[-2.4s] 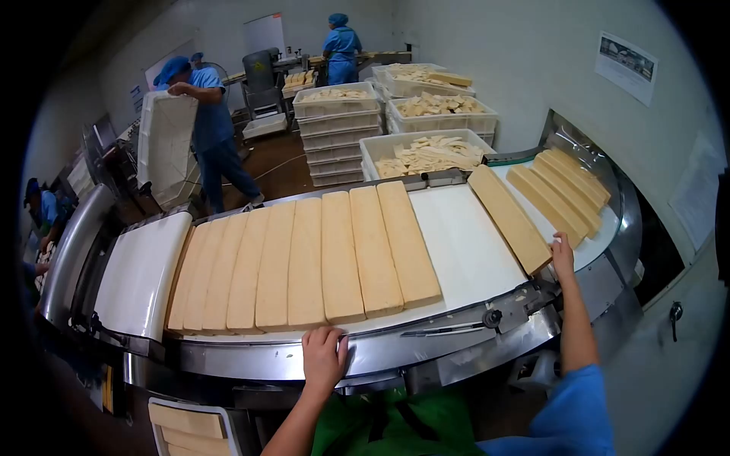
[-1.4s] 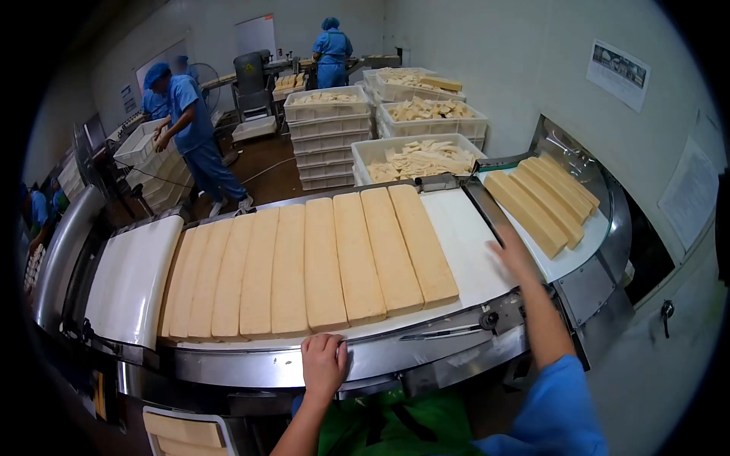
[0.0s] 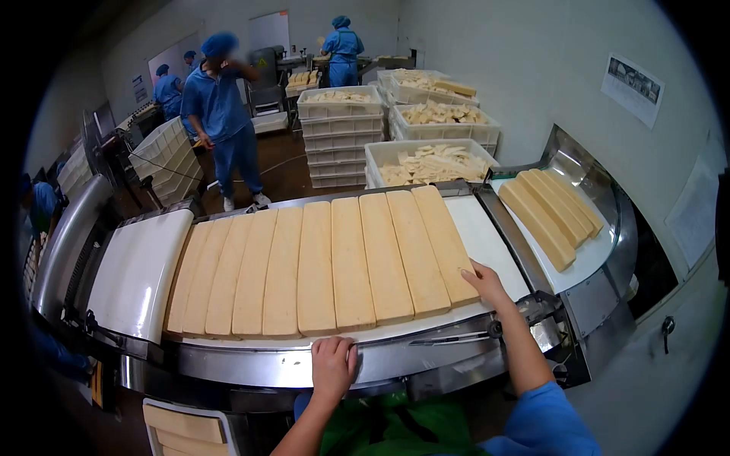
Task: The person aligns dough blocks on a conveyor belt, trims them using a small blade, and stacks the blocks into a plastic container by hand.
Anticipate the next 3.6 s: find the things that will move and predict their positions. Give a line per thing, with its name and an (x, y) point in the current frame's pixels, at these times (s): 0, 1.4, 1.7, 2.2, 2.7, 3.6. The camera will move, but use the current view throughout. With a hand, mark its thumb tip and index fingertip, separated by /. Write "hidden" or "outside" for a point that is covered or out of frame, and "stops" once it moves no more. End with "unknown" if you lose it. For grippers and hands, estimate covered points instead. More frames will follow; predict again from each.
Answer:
long pale dough block: (446, 243) (431, 248) stops
long pale dough block: (536, 223) (495, 235) (452, 245) (395, 259) stops
long pale dough block: (553, 207) (553, 207) (553, 207) (523, 216) (514, 231) (452, 218)
right hand: (459, 280)/(462, 262) (502, 287)/(514, 257) (467, 291)/(469, 266) (536, 258)/(545, 246) (517, 272)/(529, 245) (473, 246)/(474, 234)

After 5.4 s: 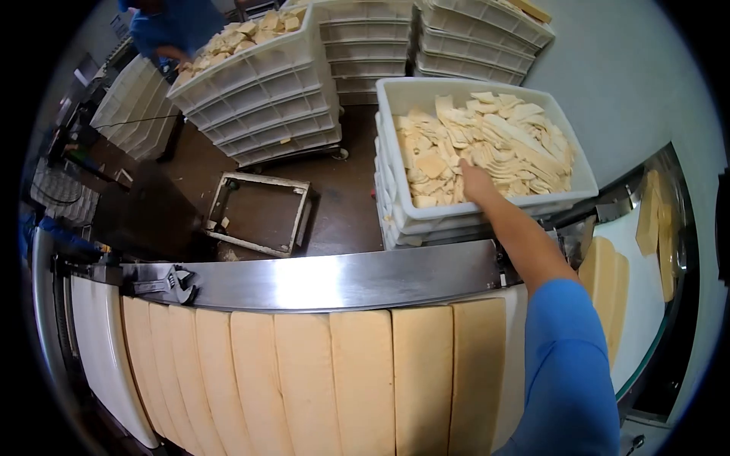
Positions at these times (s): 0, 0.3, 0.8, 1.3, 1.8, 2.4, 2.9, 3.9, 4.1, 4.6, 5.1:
long pale dough block: (598, 279) (598, 279) (602, 348) outside hidden outside stops
long pale dough block: (617, 299) (617, 299) (617, 299) (617, 299) (617, 299) (617, 299) (568, 327) (494, 395) (489, 405) outside outside

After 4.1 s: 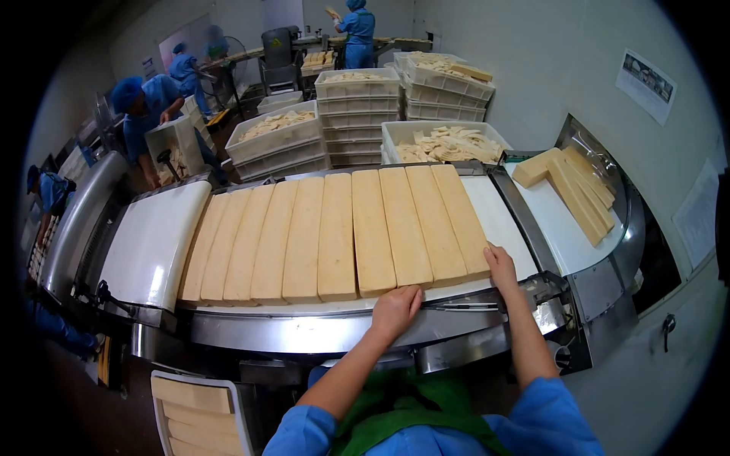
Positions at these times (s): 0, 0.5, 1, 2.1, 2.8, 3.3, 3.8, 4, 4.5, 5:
long pale dough block: (462, 220) (462, 226) (447, 222) stops
long pale dough block: (577, 203) (577, 203) (577, 203) (550, 220) (469, 211) (458, 219) (458, 219) (458, 219) (449, 229) (373, 242)
long pale dough block: (536, 168) (536, 168) (536, 168) (536, 168) (536, 168) (509, 169) (515, 179) (396, 283) (230, 361) (192, 400)
long pale dough block: hidden hidden (571, 204) (571, 204) (571, 204) (571, 204) (571, 204) (571, 204) (571, 204) (532, 213)
left hand: (420, 293)/(416, 292) (372, 316)/(370, 306) (365, 323)/(362, 312) (366, 321)/(362, 309) (367, 319)/(363, 307) (366, 319)/(361, 308) (384, 312)/(375, 289) (388, 286)/(405, 277) (270, 397)/(256, 373) (219, 423)/(211, 402)
right hand: (485, 251)/(486, 240) (482, 253)/(483, 247) (503, 245)/(507, 238) (562, 246)/(568, 226) (460, 227)/(456, 217) (480, 179)/(484, 168) (552, 221)/(553, 195) (470, 348)/(463, 315) (453, 237)/(454, 219) (550, 242)/(556, 227)

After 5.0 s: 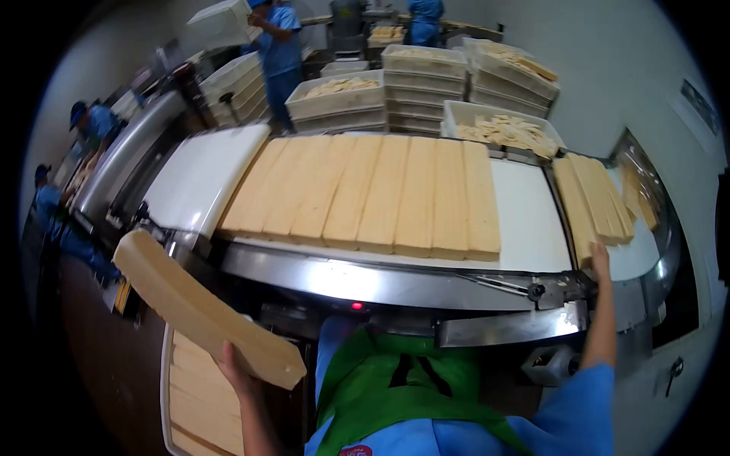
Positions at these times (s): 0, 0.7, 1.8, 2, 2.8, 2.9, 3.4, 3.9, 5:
long pale dough block: (205, 310) (161, 394) (201, 346) stops
long pale dough block: (576, 211) (490, 210) (448, 186) stops
long pale dough block: (595, 199) hidden (559, 193) (556, 191) (530, 203) (517, 202) (475, 186) stops
long pale dough block: hidden hidden (561, 192) (561, 192) (561, 192) (561, 192) (553, 187) (550, 207) (502, 188)
long pale dough block: hidden hidden (575, 192) (575, 192) (575, 192) (575, 192) (575, 192) (575, 192) (555, 192)
left hand: (225, 342)/(224, 323) (169, 396)/(157, 400) (235, 339)/(213, 328) (296, 319)/(290, 300) (386, 269)/(382, 258) stops
right hand: (588, 246)/(596, 232) (513, 238)/(510, 219) (563, 231)/(582, 217) (558, 228)/(576, 216) (530, 244)/(543, 222) (523, 249)/(533, 225) (547, 216)/(565, 204) (570, 251)/(580, 232) (552, 229)/(569, 218)

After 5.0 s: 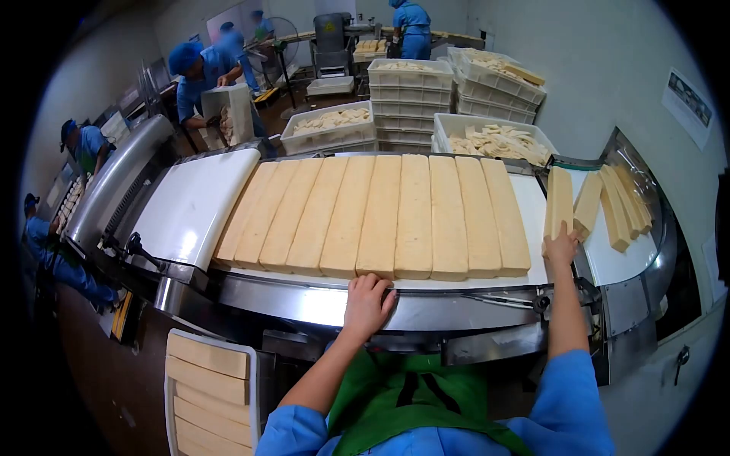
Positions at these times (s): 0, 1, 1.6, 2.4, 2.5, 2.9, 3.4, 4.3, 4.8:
long pale dough block: (586, 205) (578, 199) (569, 224) (521, 218) stops
long pale dough block: (614, 213) (614, 213) (614, 213) (600, 205) (598, 205) (578, 220) (556, 214) (504, 220) (504, 220)
long pale dough block: (624, 203) (624, 203) (624, 203) (624, 203) (624, 203) (624, 203) (624, 203) (578, 211) (234, 369)
left hand: (394, 294)/(388, 285) (457, 297)/(452, 277) (455, 297)/(449, 278) (425, 303)/(420, 286) (424, 302)/(419, 287) (425, 302)/(420, 287) (425, 303)/(421, 287) (419, 300)/(414, 287) (265, 350)/(261, 328)
right hand: (552, 239)/(568, 226) (552, 224)/(564, 208) (586, 251)/(592, 248) (580, 238)/(594, 230) (578, 238)/(590, 233) (587, 256)/(598, 242) (553, 260)/(557, 239) (600, 236)/(591, 225) (421, 378)/(399, 340)

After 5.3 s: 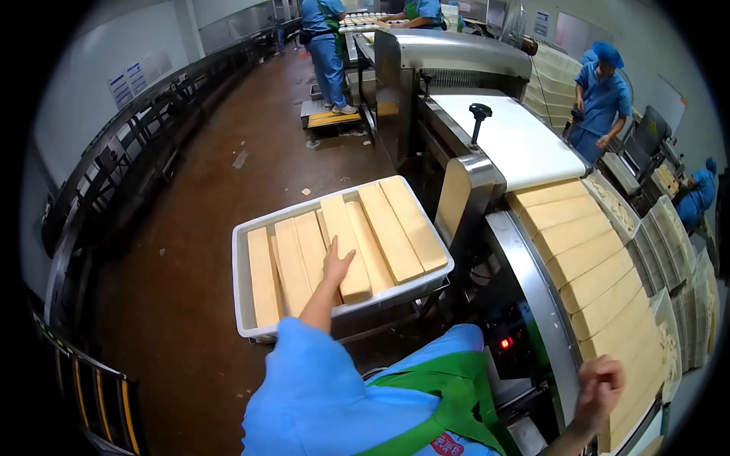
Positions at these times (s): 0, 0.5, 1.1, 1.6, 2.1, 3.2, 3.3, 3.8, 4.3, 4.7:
long pale dough block: (344, 246) (365, 241) stops
long pale dough block: hidden hidden hidden hidden hidden (640, 428) (640, 418) (637, 399) stops
long pale dough block: hidden hidden hidden hidden hidden hidden hidden hidden (643, 440) (651, 406)
left hand: (355, 254)/(335, 236) (370, 241)/(356, 223) (414, 292)/(421, 298) (400, 294)/(403, 293) (403, 298)/(408, 299) (598, 394)/(602, 392) (599, 394)/(603, 391) (602, 386)/(600, 384) stops

